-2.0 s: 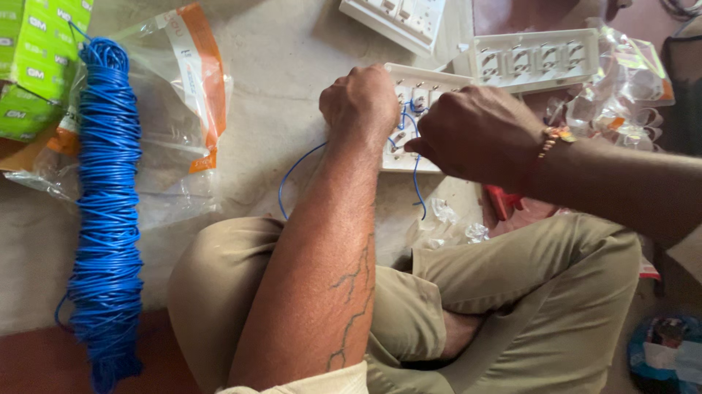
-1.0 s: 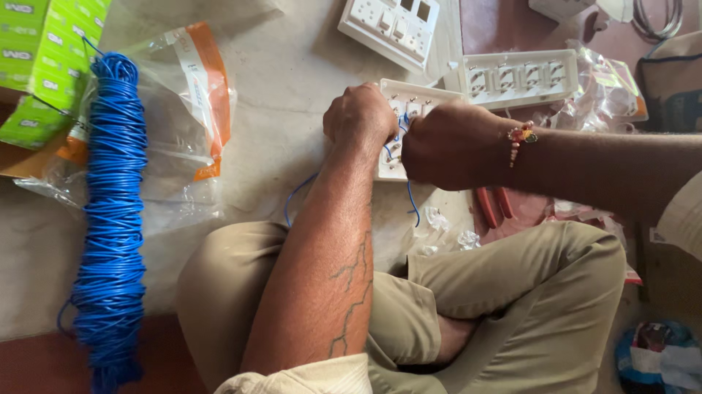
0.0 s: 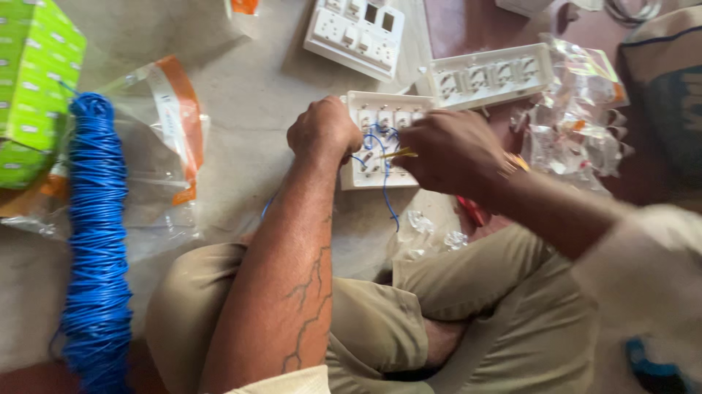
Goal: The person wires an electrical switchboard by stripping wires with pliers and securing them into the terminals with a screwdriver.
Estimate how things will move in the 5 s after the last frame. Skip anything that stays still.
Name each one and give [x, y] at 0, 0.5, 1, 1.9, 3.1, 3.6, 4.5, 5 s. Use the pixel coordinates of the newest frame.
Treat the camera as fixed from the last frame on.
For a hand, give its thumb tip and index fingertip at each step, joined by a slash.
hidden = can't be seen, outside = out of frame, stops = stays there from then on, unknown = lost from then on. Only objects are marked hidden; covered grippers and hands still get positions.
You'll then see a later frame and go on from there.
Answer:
yellow screwdriver: [404, 153] [492, 162] [548, 173] stops
red-handled pliers: [472, 210] [472, 210] [521, 152] [556, 139] [467, 172] [455, 177] [456, 181] [477, 177]
length of blue wire: [269, 204] [298, 145] [369, 147] [380, 145] [382, 153] [381, 154] [378, 159] [271, 261]
square white switchboard with open back: [386, 140] [412, 129] stops
left hand: [344, 144]/[343, 135] [286, 153]/[276, 158] [380, 161]/[373, 169] [383, 150]/[374, 156] [384, 156]/[379, 169] [384, 158]/[379, 168] [381, 165]/[377, 168] [290, 161]/[294, 156]
right hand: [396, 163]/[409, 155] [445, 181]/[461, 182] [468, 154]/[480, 146] [483, 156]/[462, 157] [428, 194]/[425, 198] [416, 200]/[419, 196] [415, 206]/[416, 205] [428, 194]/[418, 200]

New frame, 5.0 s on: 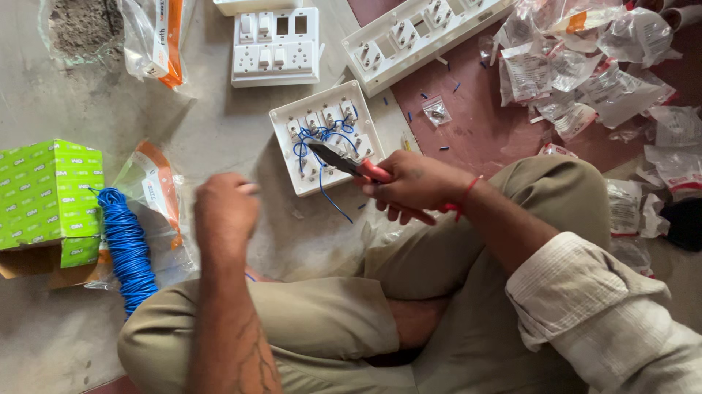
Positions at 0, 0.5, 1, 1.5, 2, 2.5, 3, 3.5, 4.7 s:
red-handled pliers: [369, 171] [403, 139] [404, 116] [368, 145] [359, 146] [362, 144] [366, 143] [359, 151] [426, 117]
length of blue wire: [250, 276] [297, 158] [290, 141] [310, 120] [314, 121] [320, 125] [287, 175] [255, 224] [254, 229]
left hand: [246, 194]/[253, 186] [297, 147]/[309, 125] [308, 141]/[310, 132] [307, 127]/[313, 129] [315, 129]/[317, 134] [322, 130]/[324, 137] [353, 155]/[323, 155] [340, 146]/[306, 158] [322, 131]/[310, 136]
right hand: [365, 188]/[366, 193] [397, 163]/[390, 162] [398, 150]/[391, 144] [371, 177]/[362, 167] [368, 171]/[369, 170] [372, 171]/[376, 169] [368, 155]/[380, 164] [364, 176]/[372, 185] [423, 127]/[441, 115]

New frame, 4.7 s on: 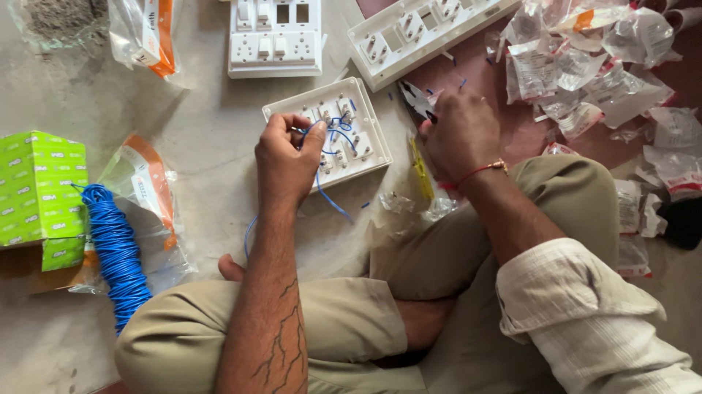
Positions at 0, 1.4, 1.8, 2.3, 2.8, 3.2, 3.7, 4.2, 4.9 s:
yellow screwdriver: [420, 171] [349, 142] [322, 151] [339, 142] [352, 141] [320, 154] [338, 138] [345, 137] [344, 124]
length of blue wire: [249, 230] [329, 143] [332, 144] [335, 149] [339, 149] [332, 146] [336, 149] [332, 150] [328, 127]
left hand: [321, 127]/[307, 133] [332, 160]/[335, 154] [332, 154]/[334, 146] [326, 160]/[328, 156] [326, 161]/[330, 155] [326, 152]/[328, 150] [331, 158]/[332, 155] [329, 149]/[328, 148] [323, 144]/[321, 133]
right hand: [424, 124]/[442, 111] [345, 147]/[348, 171] [343, 156]/[338, 147] [354, 149]/[346, 137] [352, 146]/[353, 163] [340, 158]/[332, 148] [342, 154]/[344, 148] [339, 154]/[334, 154] [347, 129]/[359, 137]

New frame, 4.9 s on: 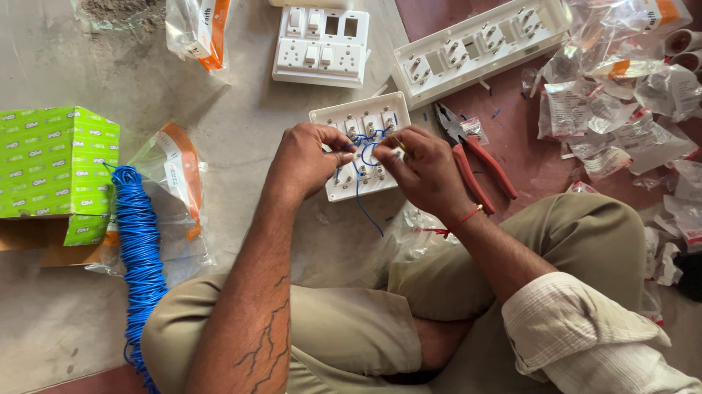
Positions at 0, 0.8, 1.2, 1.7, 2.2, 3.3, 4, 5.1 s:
yellow screwdriver: [400, 146] [403, 138] [404, 134] [394, 144] [378, 154] [390, 170] hidden [355, 175]
length of blue wire: [360, 143] [352, 141] [359, 143] [356, 153] [271, 231] [270, 230] hidden hidden
square white switchboard with open back: [362, 146] [362, 146] [362, 146] [362, 146] [360, 146] [354, 150] [351, 149] [349, 157]
left hand: [352, 158]/[351, 147] [355, 167]/[344, 161] [348, 158]/[341, 149] [351, 161]/[349, 154] [350, 164]/[338, 157] [339, 167]/[335, 157] [346, 166]/[341, 156] [337, 154]/[333, 150]
right hand: [380, 147]/[389, 156] [377, 146]/[392, 146] [376, 153]/[391, 134] [366, 151]/[363, 152] [369, 167]/[370, 164] [379, 180]/[385, 163] [369, 177]/[360, 178] [359, 178]/[365, 173]

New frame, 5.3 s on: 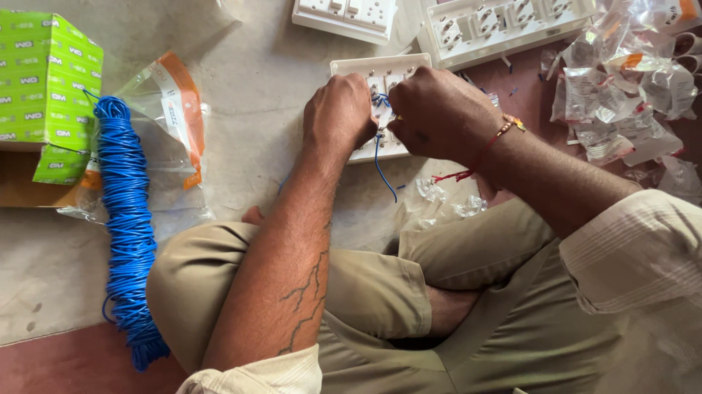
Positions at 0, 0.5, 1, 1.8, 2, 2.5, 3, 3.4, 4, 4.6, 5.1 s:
left hand: [363, 109]/[359, 103] [365, 116]/[360, 105] [367, 120]/[362, 106] [365, 118]/[361, 106] [365, 118]/[359, 106] [368, 119]/[364, 108] [364, 117]/[366, 108] [371, 117]/[370, 110] [371, 114]/[370, 108] [376, 117]/[376, 117] [374, 119]/[369, 105]
right hand: [403, 127]/[419, 122] [399, 133]/[397, 125] [397, 123]/[410, 120] [407, 128]/[429, 120] [409, 126]/[406, 115] [401, 129]/[406, 120] [407, 128]/[418, 121] [406, 122]/[417, 119] [405, 131]/[411, 118] [413, 127]/[423, 120] [408, 129]/[411, 122]

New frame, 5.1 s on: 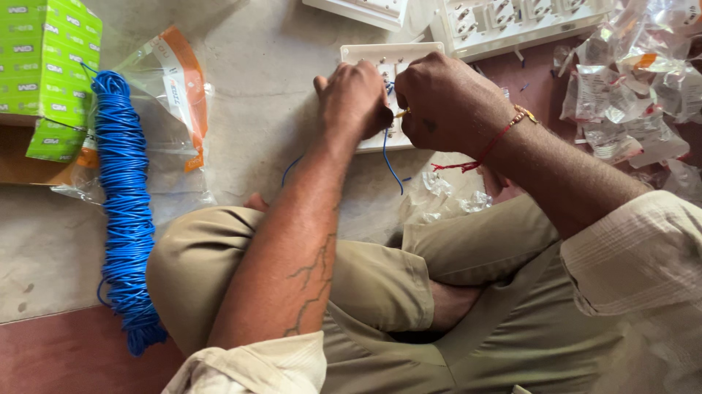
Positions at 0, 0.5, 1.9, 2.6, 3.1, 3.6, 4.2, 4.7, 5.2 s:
left hand: [378, 108]/[373, 94] [380, 106]/[377, 100] [351, 80]/[341, 79] [345, 81]/[342, 79] [346, 85]/[344, 83] [352, 86]/[347, 85] stops
right hand: [414, 117]/[418, 110] [416, 115]/[421, 110] [403, 116]/[407, 100] [400, 123]/[398, 99] [391, 112]/[396, 104] [409, 115]/[424, 114] [412, 118]/[420, 104] [419, 113]/[429, 104] [416, 110]/[422, 104]

